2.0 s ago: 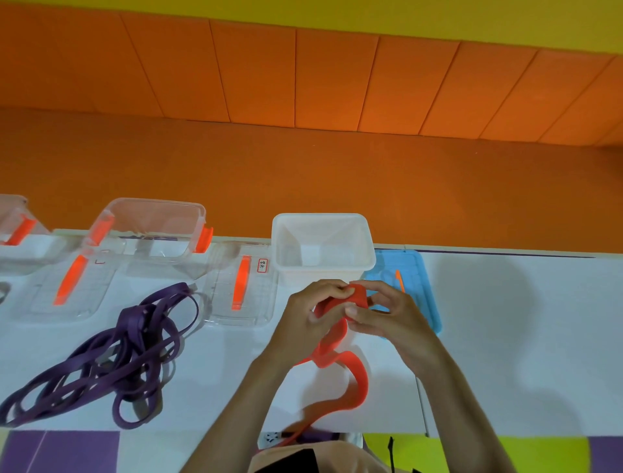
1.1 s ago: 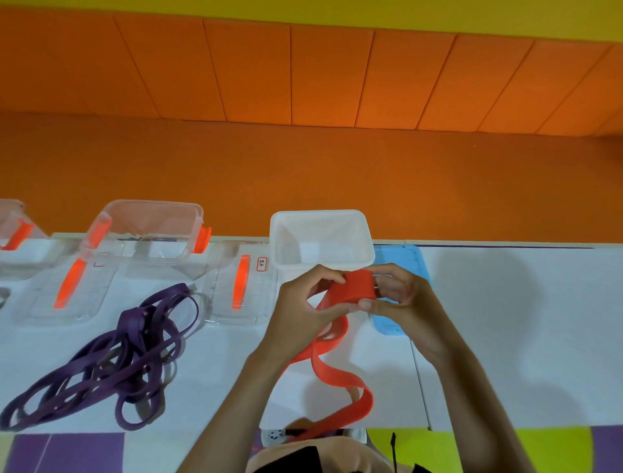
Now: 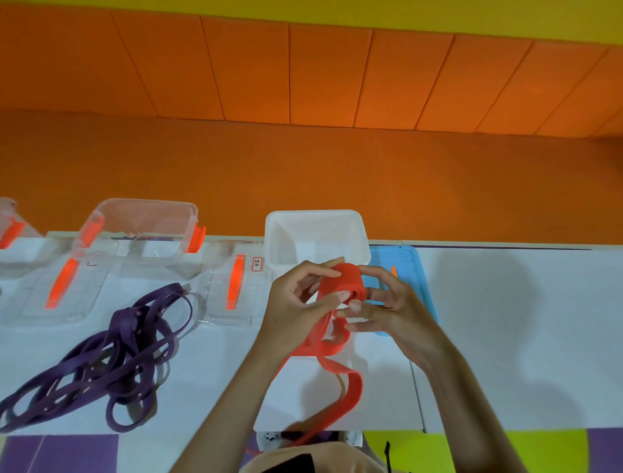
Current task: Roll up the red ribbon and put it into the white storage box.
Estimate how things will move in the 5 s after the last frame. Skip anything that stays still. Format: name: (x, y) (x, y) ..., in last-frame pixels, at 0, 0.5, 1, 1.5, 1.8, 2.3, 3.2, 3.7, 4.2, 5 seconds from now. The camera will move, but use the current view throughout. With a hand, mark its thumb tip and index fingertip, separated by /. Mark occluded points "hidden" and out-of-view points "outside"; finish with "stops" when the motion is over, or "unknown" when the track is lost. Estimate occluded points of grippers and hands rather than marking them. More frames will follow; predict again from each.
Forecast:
red ribbon: (341, 289) (342, 286) (348, 287) (353, 287) (352, 284) (356, 284) (356, 284) (354, 285) (352, 283) (345, 275)
left hand: (347, 289)/(339, 270) (344, 289)/(337, 261) (347, 298)/(348, 269) (351, 294)/(347, 271) (352, 283)/(356, 260) (356, 294)/(356, 263) (350, 292)/(358, 264) (351, 286)/(349, 258) (345, 294)/(344, 259) (342, 280)/(340, 247)
right hand: (346, 302)/(351, 269) (350, 289)/(345, 272) (358, 279)/(361, 265) (361, 296)/(360, 272) (360, 301)/(353, 282) (372, 291)/(362, 274) (356, 296)/(360, 258) (368, 294)/(371, 264) (363, 293)/(365, 263) (357, 289)/(356, 265)

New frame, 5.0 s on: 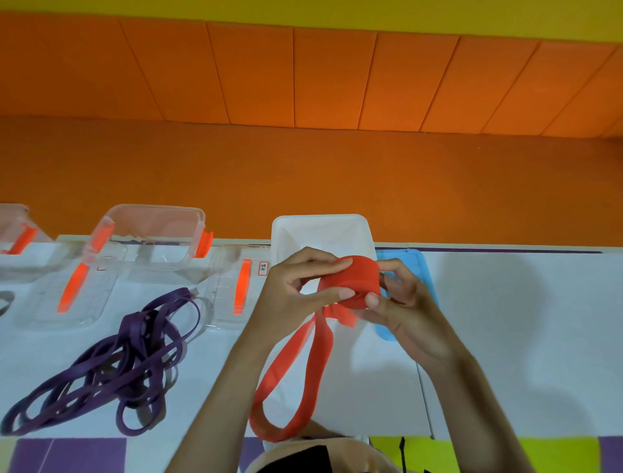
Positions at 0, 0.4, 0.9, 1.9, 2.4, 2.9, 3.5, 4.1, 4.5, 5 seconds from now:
red ribbon: (352, 282) (360, 274) (364, 275) (349, 280) (355, 278) (361, 276) (362, 265) (353, 260) (351, 260) (319, 267)
left hand: (350, 287)/(348, 254) (356, 284)/(352, 255) (361, 284)/(356, 249) (339, 281)/(334, 257) (348, 277)/(340, 256) (362, 279)/(356, 252) (346, 267)/(344, 235) (344, 267)/(341, 225) (334, 261)/(335, 227) (306, 275)/(303, 236)
right hand: (364, 296)/(363, 272) (368, 288)/(370, 261) (372, 280)/(373, 257) (355, 292)/(359, 263) (373, 283)/(369, 262) (374, 288)/(377, 256) (381, 281)/(379, 260) (374, 276)/(369, 257) (360, 279)/(359, 258) (325, 286)/(331, 260)

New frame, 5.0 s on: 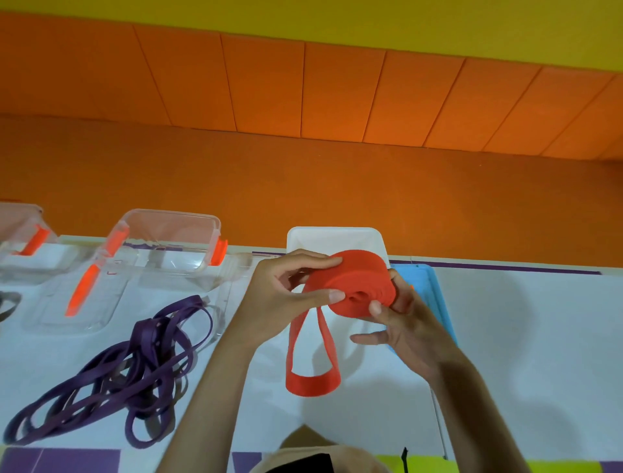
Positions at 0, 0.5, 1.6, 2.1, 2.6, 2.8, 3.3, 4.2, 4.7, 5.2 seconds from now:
red ribbon: (354, 285) (317, 302) (401, 362) (504, 423) (507, 420) (472, 410) (390, 350) (318, 320) (309, 315) (315, 313)
left hand: (343, 292)/(341, 254) (307, 308)/(306, 272) (385, 370)/(380, 327) (477, 419)/(471, 375) (483, 418)/(475, 371) (451, 403)/(437, 371) (373, 347)/(363, 315) (299, 315)/(300, 292) (284, 312)/(283, 295) (294, 304)/(298, 282)
right hand: (361, 304)/(361, 276) (338, 313)/(336, 292) (422, 368)/(428, 332) (524, 414)/(518, 363) (530, 404)/(527, 372) (483, 393)/(479, 359) (406, 338)/(414, 317) (321, 300)/(333, 290) (318, 289)/(316, 274) (319, 288)/(324, 273)

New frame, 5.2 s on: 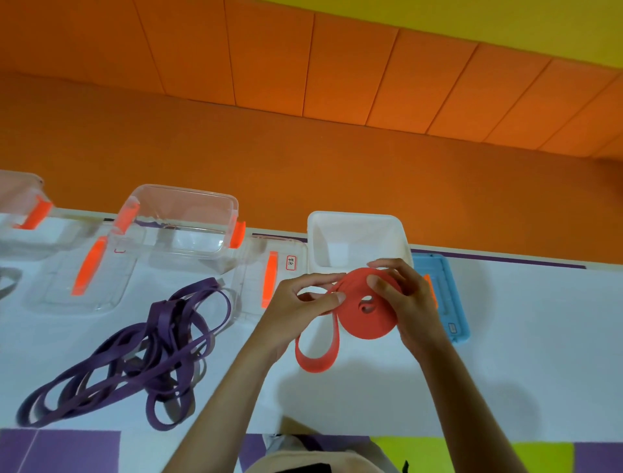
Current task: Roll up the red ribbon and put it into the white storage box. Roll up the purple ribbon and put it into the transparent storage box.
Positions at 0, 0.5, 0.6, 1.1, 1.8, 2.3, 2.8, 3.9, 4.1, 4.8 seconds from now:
red ribbon: (365, 303) (368, 287) (357, 292) (359, 309) (371, 267) (362, 246) (349, 259) (354, 256) stops
left hand: (344, 293)/(345, 271) (341, 298)/(330, 279) (333, 297)/(322, 280) (334, 303)/(308, 289) (354, 270)/(338, 256) (354, 237)/(344, 233) (343, 247)/(334, 244) (344, 245)/(340, 239) (348, 246)/(350, 242) (174, 329)/(184, 320)
right hand: (372, 278)/(372, 262) (382, 267)/(392, 269) (374, 273)/(382, 270) (375, 283)/(375, 282) (396, 256)/(399, 256) (383, 238)/(384, 242) (366, 255)/(368, 257) (368, 254)/(370, 248) (372, 256)/(368, 250) (242, 348)/(248, 338)

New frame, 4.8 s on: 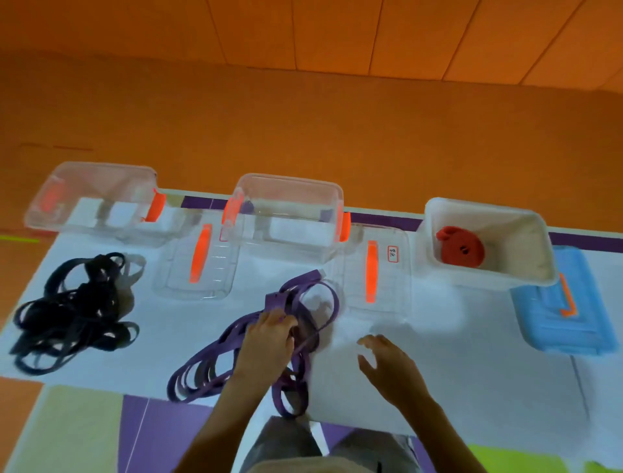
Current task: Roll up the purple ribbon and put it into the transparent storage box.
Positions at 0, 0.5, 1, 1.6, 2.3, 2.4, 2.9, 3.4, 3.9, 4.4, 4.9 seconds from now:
purple ribbon: (263, 343) (262, 348) (263, 347) (249, 363) (244, 370) (245, 373) (243, 371) (250, 368) (240, 364) stops
left hand: (288, 331)/(295, 321) (272, 376)/(268, 342) (255, 341)/(255, 340) (289, 343)/(297, 291) (282, 318)/(268, 290) (280, 318)/(265, 293) (271, 315)/(261, 299) (276, 306)/(276, 290) (260, 304)/(256, 285) (243, 280)/(237, 271) (258, 297)/(259, 276)
right hand: (355, 353)/(357, 340) (306, 320)/(306, 329) (310, 305)/(318, 300) (284, 291)/(313, 300) (290, 291)/(279, 299) (291, 291)/(281, 295) (295, 287)/(294, 293) (282, 305)/(277, 289) (275, 295)/(272, 283) (266, 295)/(266, 276) (269, 300)/(278, 279)

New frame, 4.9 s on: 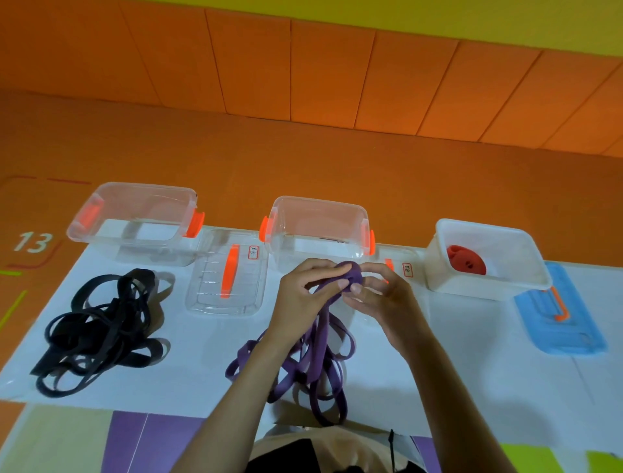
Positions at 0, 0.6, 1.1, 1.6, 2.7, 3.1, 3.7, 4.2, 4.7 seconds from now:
purple ribbon: (313, 346) (314, 344) (312, 344) (311, 341) (316, 338) (315, 334) (317, 335) (314, 335) (321, 329)
left hand: (344, 279)/(347, 260) (346, 279)/(341, 269) (344, 277)/(347, 258) (344, 266)/(344, 258) (348, 277)/(348, 252) (347, 268)/(337, 255) (349, 271)/(349, 253) (355, 272)/(352, 249) (349, 271)/(350, 247)
right hand: (349, 284)/(353, 268) (358, 271)/(356, 268) (364, 276)/(360, 267) (360, 270)/(357, 263) (357, 268)/(360, 260) (356, 276)/(361, 254) (364, 269)/(371, 248) (368, 264)/(378, 249) (364, 265)/(380, 259)

